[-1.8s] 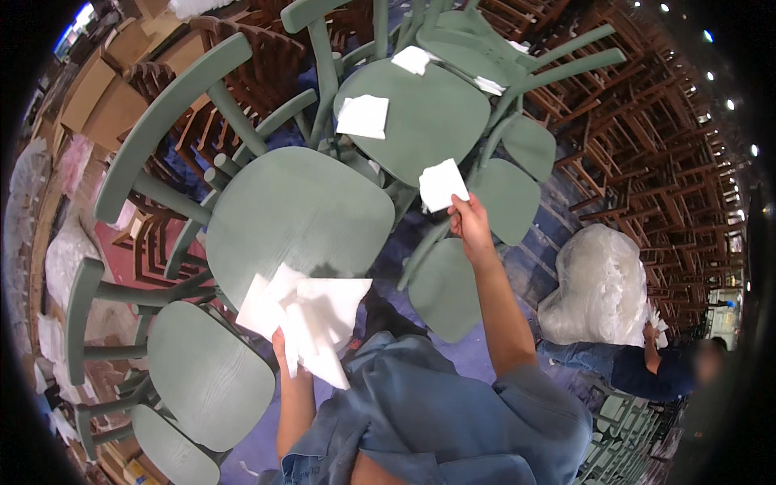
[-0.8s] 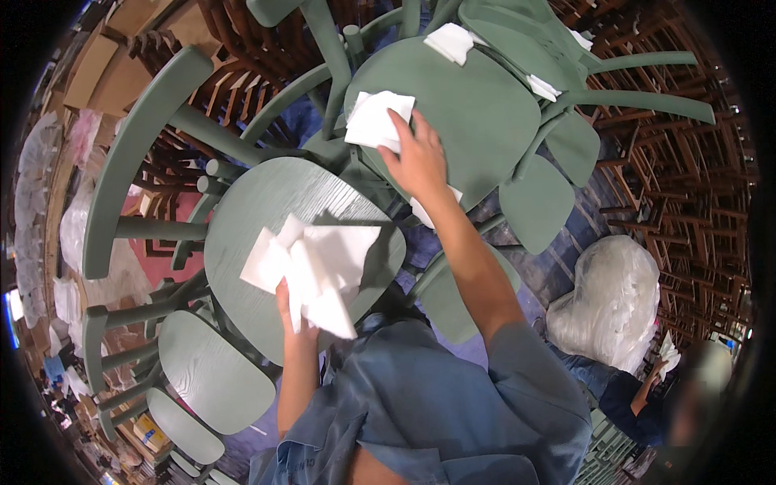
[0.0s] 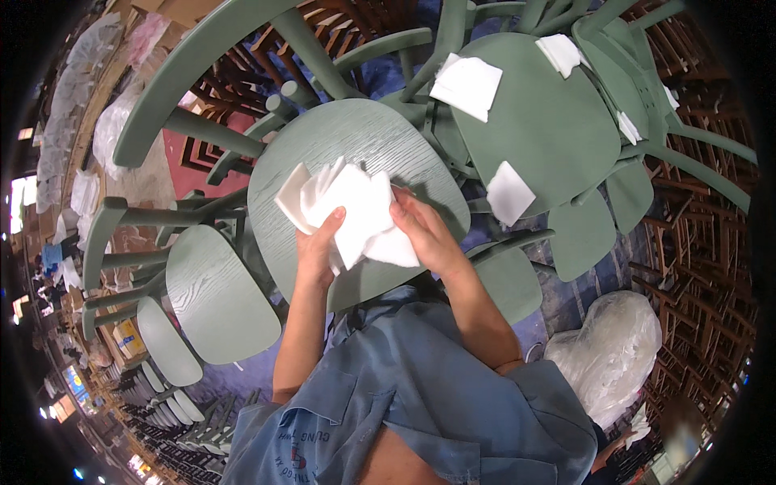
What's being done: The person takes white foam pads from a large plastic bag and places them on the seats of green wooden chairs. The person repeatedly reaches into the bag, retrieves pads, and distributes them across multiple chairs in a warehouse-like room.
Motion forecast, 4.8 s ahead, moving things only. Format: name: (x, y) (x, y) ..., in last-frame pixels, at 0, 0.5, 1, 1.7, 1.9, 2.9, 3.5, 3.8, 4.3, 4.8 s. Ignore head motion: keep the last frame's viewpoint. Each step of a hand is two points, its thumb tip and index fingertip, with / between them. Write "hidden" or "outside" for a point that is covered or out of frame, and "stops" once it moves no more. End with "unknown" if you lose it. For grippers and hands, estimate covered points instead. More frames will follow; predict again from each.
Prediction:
bunch of white foam pads: (346, 212) (314, 210) (292, 208) (311, 199) stops
white foam pad: hidden (363, 196) (376, 185) (556, 192) (513, 199) (612, 135) stops
white foam pad: hidden hidden hidden hidden hidden hidden (357, 201) (346, 201) (402, 221) (428, 291)
left hand: (341, 210)/(325, 193) (318, 217)/(280, 188) (269, 224)/(260, 217) (283, 238)/(274, 220) (501, 194)/(496, 169) (390, 251)/(388, 241) (350, 259)/(346, 254) (339, 241)/(325, 220) (331, 252)/(324, 240) (502, 214)/(513, 189)
right hand: (390, 206)/(376, 192) (376, 181)/(384, 170) (410, 169)/(405, 163) (577, 191)/(579, 184) (518, 193)/(523, 175) (609, 137)/(634, 143) (546, 134)/(563, 125) (355, 214)/(372, 182) (408, 216)/(419, 212) (436, 280)/(442, 278)

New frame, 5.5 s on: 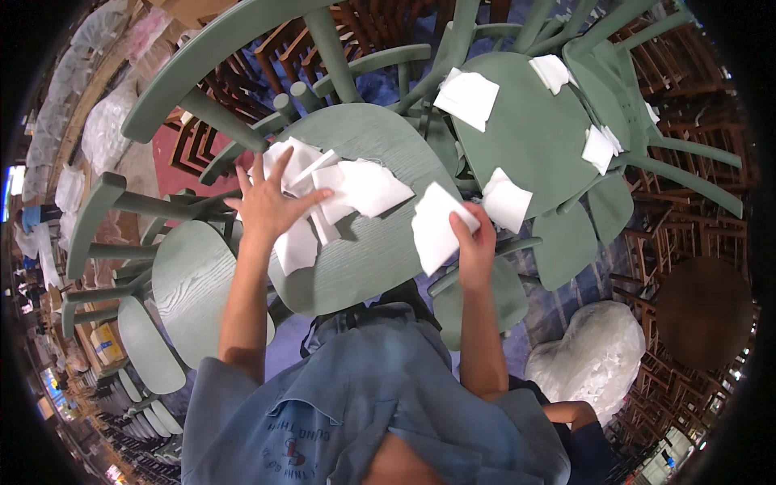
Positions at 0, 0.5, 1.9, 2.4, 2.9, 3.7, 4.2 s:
bunch of white foam pads: (318, 194) (311, 204) (319, 219) (342, 236) (324, 242) (320, 253) (349, 255)
white foam pad: (440, 227) (377, 123) (375, 115) (379, 129) (397, 129) stops
white foam pad: hidden hidden hidden hidden (315, 199) (253, 191) (254, 224)
left hand: (328, 196)/(286, 153) (353, 235)/(318, 201) (299, 203)/(272, 184) (321, 227)/(289, 211) (302, 223)/(294, 220) (272, 235)/(250, 229) (329, 252)/(315, 234)
right hand: (452, 215)/(456, 207) (374, 107)/(385, 93) (338, 156)/(340, 118) (371, 145)/(376, 110) (342, 184)/(345, 170) (247, 175)/(244, 167) (252, 206)/(243, 193)

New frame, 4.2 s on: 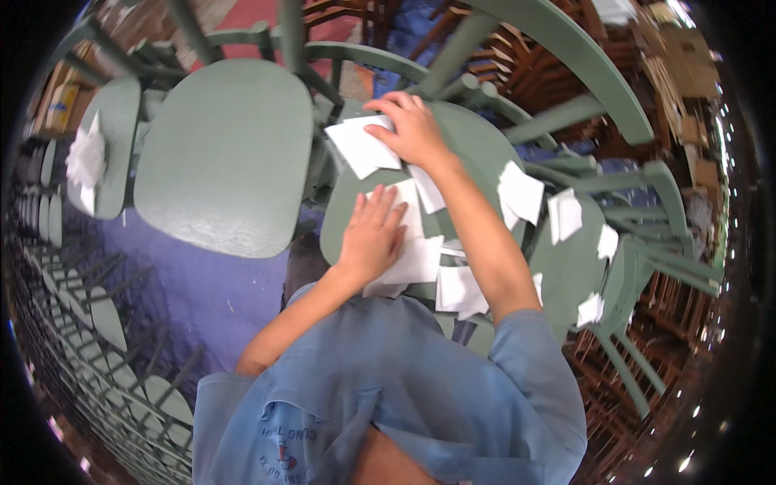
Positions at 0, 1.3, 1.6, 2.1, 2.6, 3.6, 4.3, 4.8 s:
bunch of white foam pads: (406, 242) (410, 233) (403, 231) (385, 244) (399, 256) (362, 240) (365, 250) (365, 250)
white foam pad: (460, 290) (504, 271) (505, 263) (509, 268) stops
white foam pad: hidden (456, 278) (450, 269) (458, 259) (437, 269) (413, 298) (418, 282) (429, 248)
left hand: (400, 229)/(403, 205) (441, 275)/(442, 253) (431, 267)/(433, 241) (437, 196)/(455, 165) (419, 237)/(417, 209) (379, 265)/(387, 244) (381, 257)/(399, 230) (381, 258)/(408, 233)
right hand: (372, 127)/(375, 108) (499, 279)/(512, 276) (502, 276)/(525, 268) (442, 261)/(474, 246) (420, 264)/(447, 268) (418, 297)/(431, 293) (422, 281)/(436, 277) (442, 266)/(458, 273)

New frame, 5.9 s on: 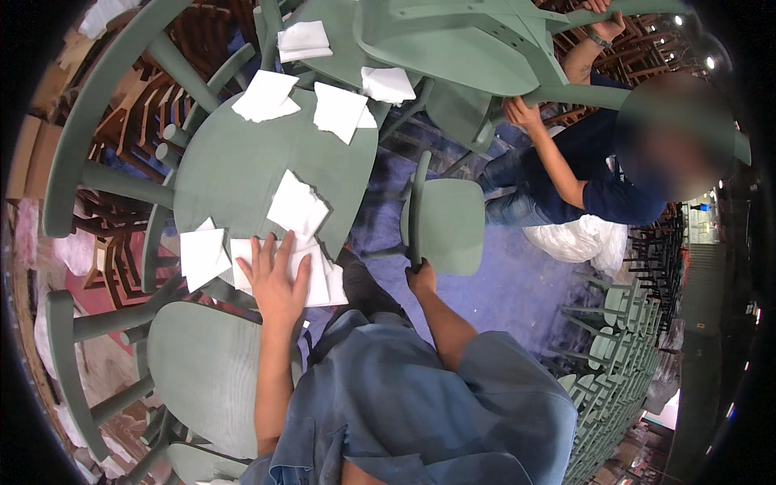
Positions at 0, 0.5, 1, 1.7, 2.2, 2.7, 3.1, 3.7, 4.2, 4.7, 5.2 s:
bunch of white foam pads: (297, 272) (297, 272) (297, 272) (297, 272) (297, 272) (295, 270) (301, 281) (287, 387) (263, 389) (256, 385) (263, 370)
white foam pad: (297, 206) (297, 206) (297, 206) (297, 206) (297, 206) (291, 203) (307, 192) (284, 288) (282, 288) (282, 296) (276, 295)
green wooden chair: (449, 226) (435, 253) (441, 280) (453, 293) (443, 304) stops
left hand: (306, 260)/(289, 235) (304, 257)/(288, 233) (304, 256)/(289, 232) (303, 255)/(289, 231) (307, 251)/(287, 228) (310, 255)/(287, 239) (323, 262)/(298, 258) (257, 377)/(257, 377) (227, 384)/(235, 363) (221, 378)/(232, 359) (230, 358)/(243, 340)
right hand: (407, 269)/(419, 258) (394, 319)/(406, 313) (396, 354)/(403, 350) (409, 303)/(416, 296) (392, 260)/(403, 242) (295, 198)/(312, 170) (314, 188)/(323, 163) (294, 280)/(292, 257) (289, 278)/(290, 253) (295, 304)/(293, 270) (300, 294)/(285, 278)

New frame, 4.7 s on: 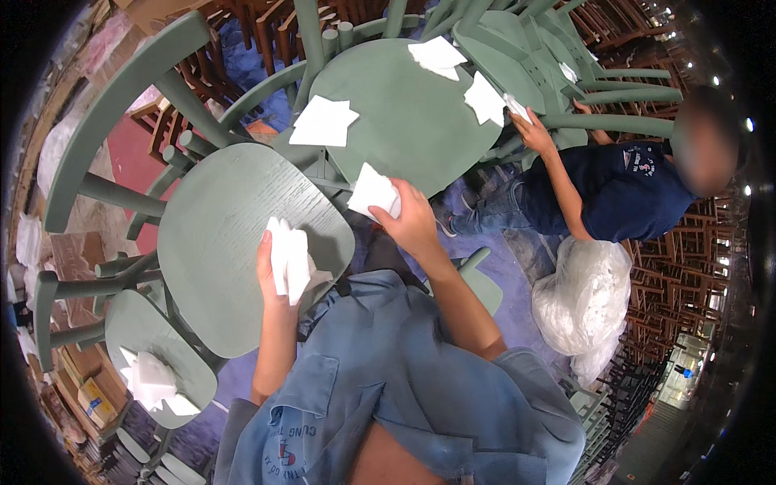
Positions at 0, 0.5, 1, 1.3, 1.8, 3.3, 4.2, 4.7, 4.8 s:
bunch of white foam pads: (292, 259) (315, 246) (317, 249) (315, 251) (339, 293) (296, 252) (309, 244) (293, 239) (291, 238)
white foam pad: (375, 194) (372, 189) (374, 189) (386, 175) (385, 188) stops
left hand: (260, 233)/(281, 225) (288, 217)/(308, 213) (290, 221)/(311, 215) (289, 222)/(309, 216) (331, 254)/(342, 246) (271, 231)/(288, 225) (287, 217)/(305, 213) (273, 213)/(294, 207) (272, 212)/(292, 206)
right hand: (376, 210)/(393, 182) (387, 204)/(389, 181) (379, 201)/(390, 185) (394, 183)/(404, 169) (360, 255)/(351, 246) (466, 142)/(482, 146) (462, 142)/(478, 146) (465, 148)/(479, 157) (472, 157)/(478, 166)

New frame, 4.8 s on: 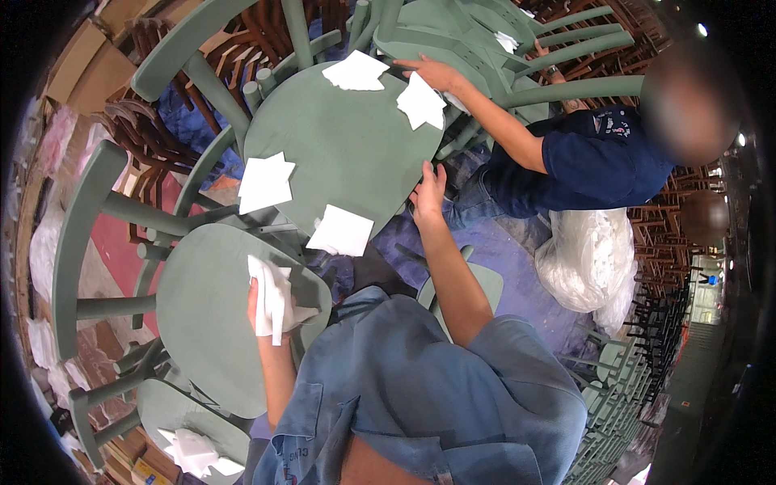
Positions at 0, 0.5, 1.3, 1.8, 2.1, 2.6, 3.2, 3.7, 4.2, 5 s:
bunch of white foam pads: (272, 299) (273, 299) (277, 314) (283, 304) (279, 309) (273, 312) (239, 304) (237, 297) (251, 301) (249, 347)
left hand: (247, 282)/(263, 271) (249, 281)/(265, 271) (251, 295)/(267, 288) (257, 285)/(273, 278) (256, 292)/(272, 282) (249, 296)/(264, 284) (222, 303)/(236, 283) (241, 299)/(246, 278) (233, 284)/(249, 276) (222, 355)/(224, 340)
right hand: (425, 164)/(436, 168) (356, 240)/(358, 216) (401, 123)/(418, 98) (375, 115)/(391, 88) (338, 102)/(339, 79) (352, 117)/(366, 89) (389, 171)/(428, 155) (382, 165)/(418, 158) (384, 167)/(424, 155) (258, 184)/(251, 168)

